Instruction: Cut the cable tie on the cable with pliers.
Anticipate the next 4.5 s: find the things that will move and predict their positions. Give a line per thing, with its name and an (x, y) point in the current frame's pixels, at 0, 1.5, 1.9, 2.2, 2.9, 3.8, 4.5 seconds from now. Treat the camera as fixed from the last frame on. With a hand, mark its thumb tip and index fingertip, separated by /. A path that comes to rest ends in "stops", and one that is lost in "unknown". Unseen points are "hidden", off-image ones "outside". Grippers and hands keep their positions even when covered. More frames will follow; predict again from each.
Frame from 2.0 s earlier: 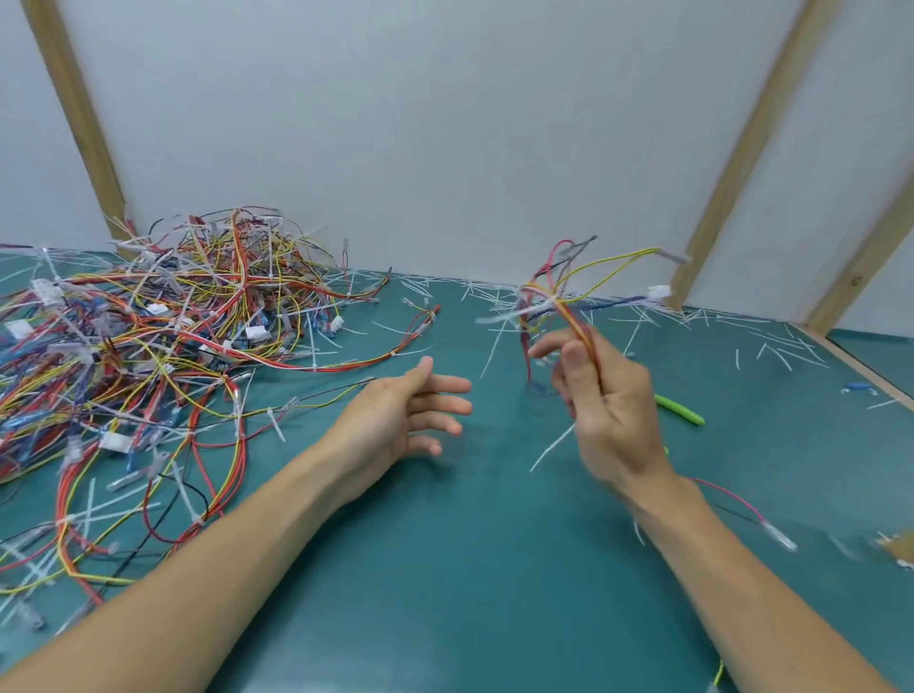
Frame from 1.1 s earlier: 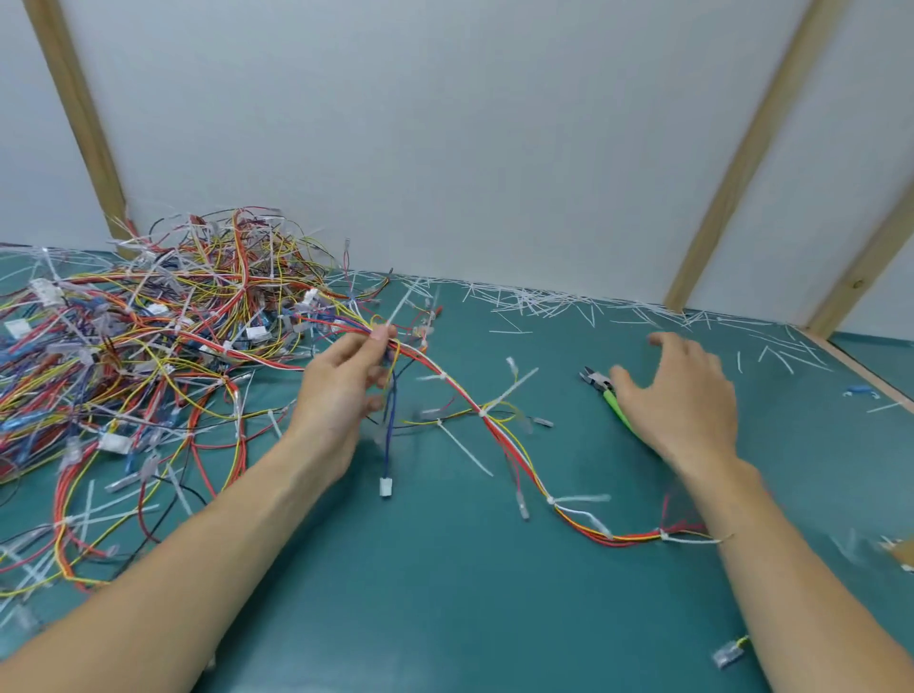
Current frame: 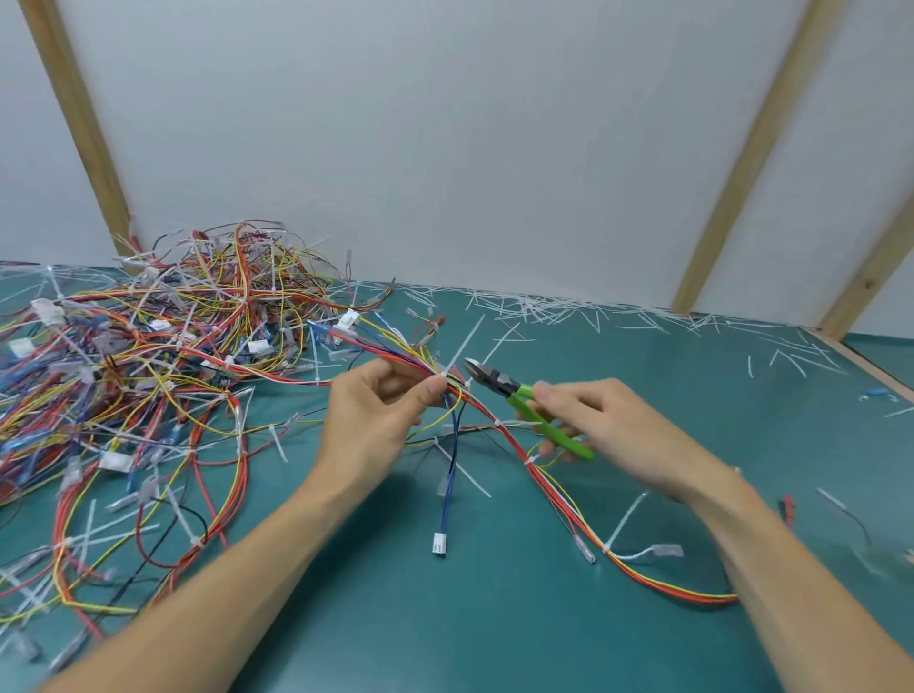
multicolored wire harness with cable ties: (517, 447) (517, 455) (520, 460) (521, 459) (522, 463) (520, 463) (502, 460)
green-handled cutting pliers: (526, 402) (503, 410) (503, 414) (504, 413) (506, 416) (508, 409) (562, 346)
left hand: (445, 377)/(434, 380) (452, 391)/(443, 401) (453, 389)/(441, 399) (453, 390)/(442, 399) (451, 391)/(442, 400) (448, 389)/(447, 392) (444, 380)/(455, 385)
right hand: (539, 386)/(519, 423) (519, 393)/(528, 438) (516, 392)/(510, 442) (517, 392)/(511, 442) (516, 394)/(514, 444) (520, 388)/(515, 439) (531, 391)/(543, 371)

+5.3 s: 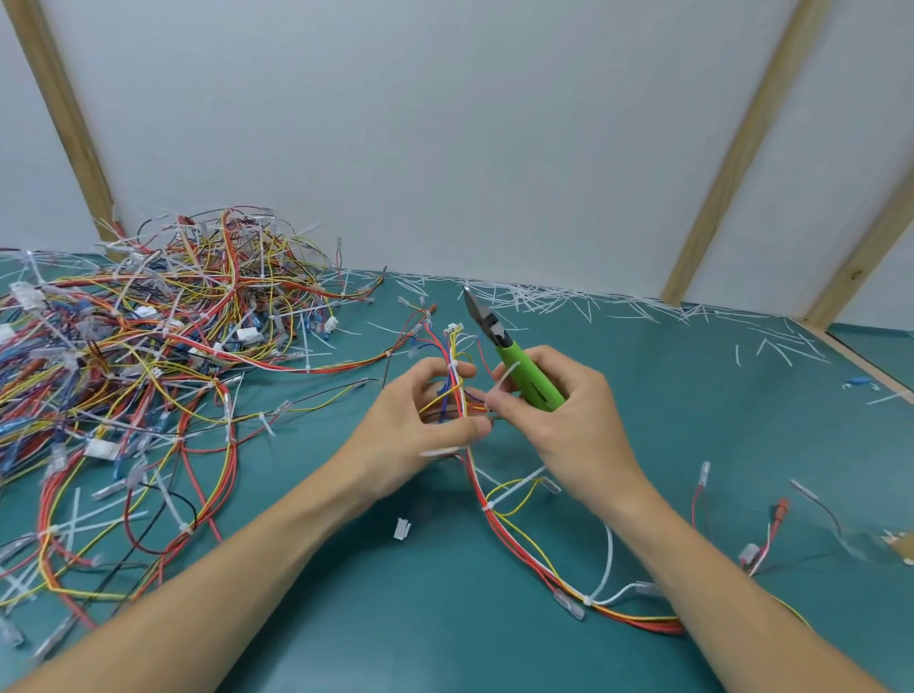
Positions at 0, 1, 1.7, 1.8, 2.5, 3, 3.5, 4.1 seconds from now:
green-handled cutting pliers: (514, 357) (565, 360) (531, 396) (533, 397) (525, 402) (524, 405) (525, 405) (537, 360)
left hand: (487, 418)/(474, 374) (447, 387)/(454, 374) (444, 387)/(450, 379) (444, 388)/(450, 380) (446, 388)/(452, 380) (447, 389)/(453, 381) (445, 388)/(454, 379) (445, 376)/(446, 368)
right hand: (484, 394)/(498, 385) (547, 368)/(556, 362) (532, 410)/(532, 387) (534, 412)/(534, 389) (527, 415)/(526, 395) (525, 416)/(522, 402) (525, 417)/(522, 403) (539, 362)/(542, 374)

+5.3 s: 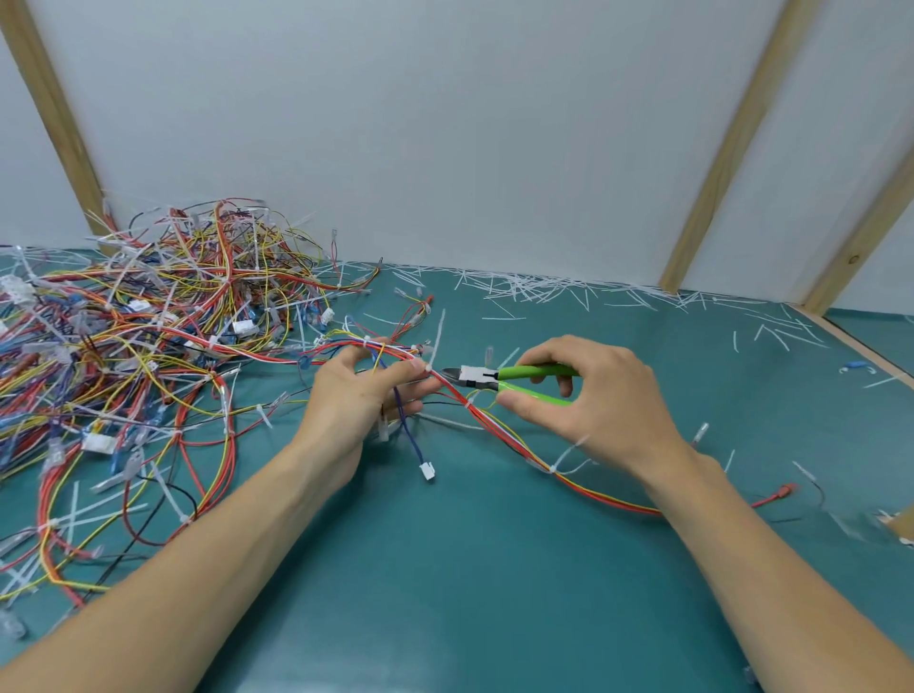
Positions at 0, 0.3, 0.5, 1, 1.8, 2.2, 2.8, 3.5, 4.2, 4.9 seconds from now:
multicolored wire harness with cable ties: (486, 420) (485, 421) (486, 420) (488, 421) (491, 427) (491, 429) (493, 432) (490, 426) (500, 431) (489, 433)
green-handled cutting pliers: (507, 380) (501, 379) (498, 377) (492, 382) (495, 387) (495, 389) (496, 391) (524, 329) (540, 336) (528, 345)
left hand: (423, 360)/(398, 346) (418, 356)/(408, 354) (415, 359)/(401, 352) (420, 363)/(401, 355) (420, 367)/(403, 362) (421, 370)/(406, 364) (422, 370)/(406, 363) (420, 361)/(403, 354) (422, 368)/(434, 376) (392, 345)/(407, 392)
right hand: (501, 392)/(519, 372) (491, 393)/(512, 372) (489, 387)/(514, 370) (482, 391)/(508, 374) (487, 397)/(511, 388) (487, 400)/(511, 388) (485, 401)/(510, 391) (531, 332)/(534, 367) (521, 369)/(528, 356) (514, 373)/(524, 361)

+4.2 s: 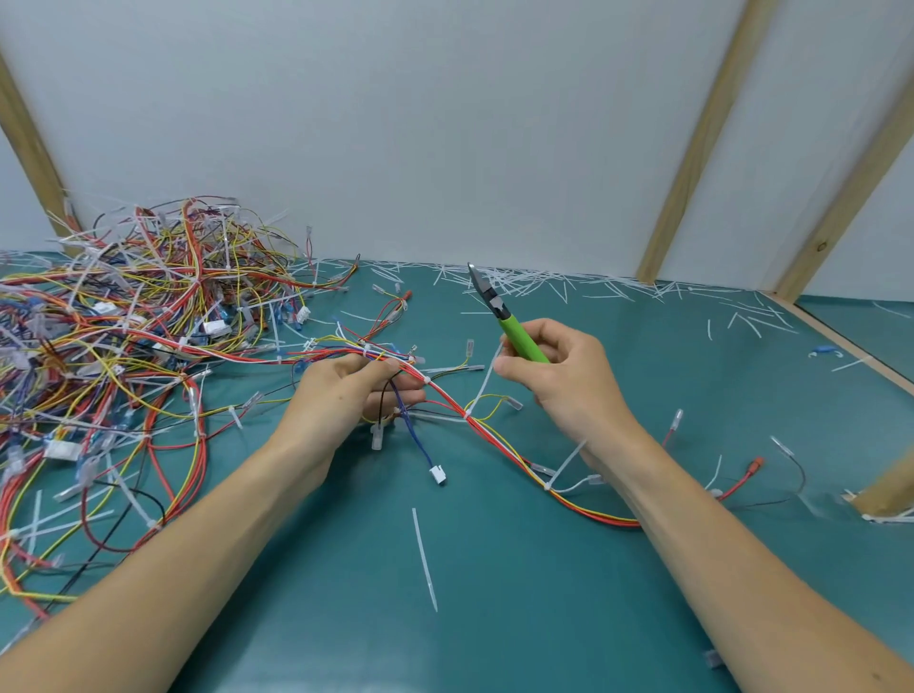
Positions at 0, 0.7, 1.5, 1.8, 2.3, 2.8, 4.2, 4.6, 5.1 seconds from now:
multicolored wire harness with cable ties: (476, 424) (465, 427) (475, 397) (469, 387) (430, 375) stops
green-handled cutting pliers: (513, 329) (501, 338) (527, 317) (526, 312) (506, 339) (494, 377) (487, 382) stops
left hand: (396, 363)/(409, 371) (365, 342)/(382, 388) (462, 406)/(471, 418) (443, 372)/(457, 386) (416, 355)/(418, 370) (405, 350)/(404, 363) (407, 354)/(410, 372) stops
right hand: (494, 362)/(502, 349) (488, 366)/(497, 353) (505, 342)/(514, 332) (501, 341)/(510, 331) (484, 354)/(514, 348) (480, 388)/(507, 376) (469, 392)/(499, 392) stops

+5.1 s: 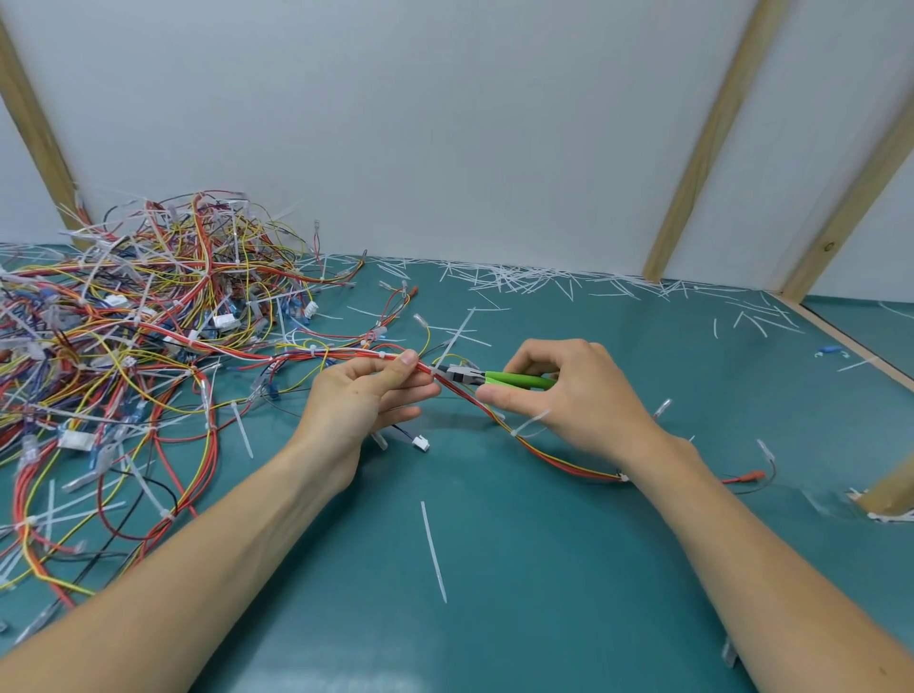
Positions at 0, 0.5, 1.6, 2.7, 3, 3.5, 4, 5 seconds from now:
multicolored wire harness with cable ties: (433, 372) (431, 367) (442, 370) (379, 350) (379, 349) (380, 348) (381, 348) (380, 340)
green-handled cutting pliers: (494, 379) (504, 358) (494, 356) (499, 381) (498, 379) (497, 382) (497, 386) (533, 336)
left hand: (416, 350)/(419, 368) (416, 346)/(419, 363) (503, 431)/(508, 441) (414, 350)/(417, 375) (419, 352)/(423, 372) (423, 352)/(428, 373) (422, 355)/(428, 378) (416, 343)/(418, 373)
right hand: (478, 388)/(509, 389) (485, 359)/(510, 379) (470, 403)/(484, 385) (484, 398)/(511, 385) (482, 395)/(510, 381) (482, 391)/(507, 390) (480, 392)/(511, 405) (500, 351)/(518, 373)

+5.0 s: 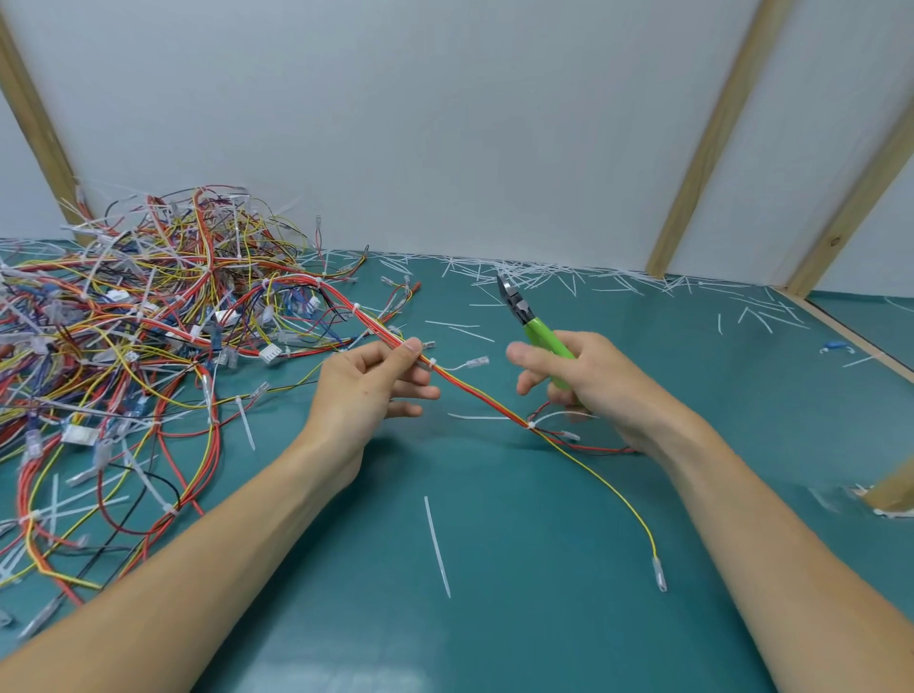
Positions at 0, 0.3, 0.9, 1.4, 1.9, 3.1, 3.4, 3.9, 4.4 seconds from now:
multicolored wire harness with cable ties: (383, 334) (375, 329) (385, 324) (413, 328) (383, 334) stops
green-handled cutting pliers: (537, 330) (528, 363) (523, 356) (511, 335) (517, 332) (501, 370) stops
left hand: (419, 338)/(421, 368) (402, 333)/(402, 363) (394, 330)/(391, 349) (465, 374)/(464, 396) (425, 352)/(432, 370) (417, 353)/(427, 368) stops
right hand: (504, 346)/(522, 368) (517, 416)/(531, 393) (516, 406)/(524, 383) (487, 376)/(502, 359) (489, 347)/(517, 347) (482, 387)/(512, 370) stops

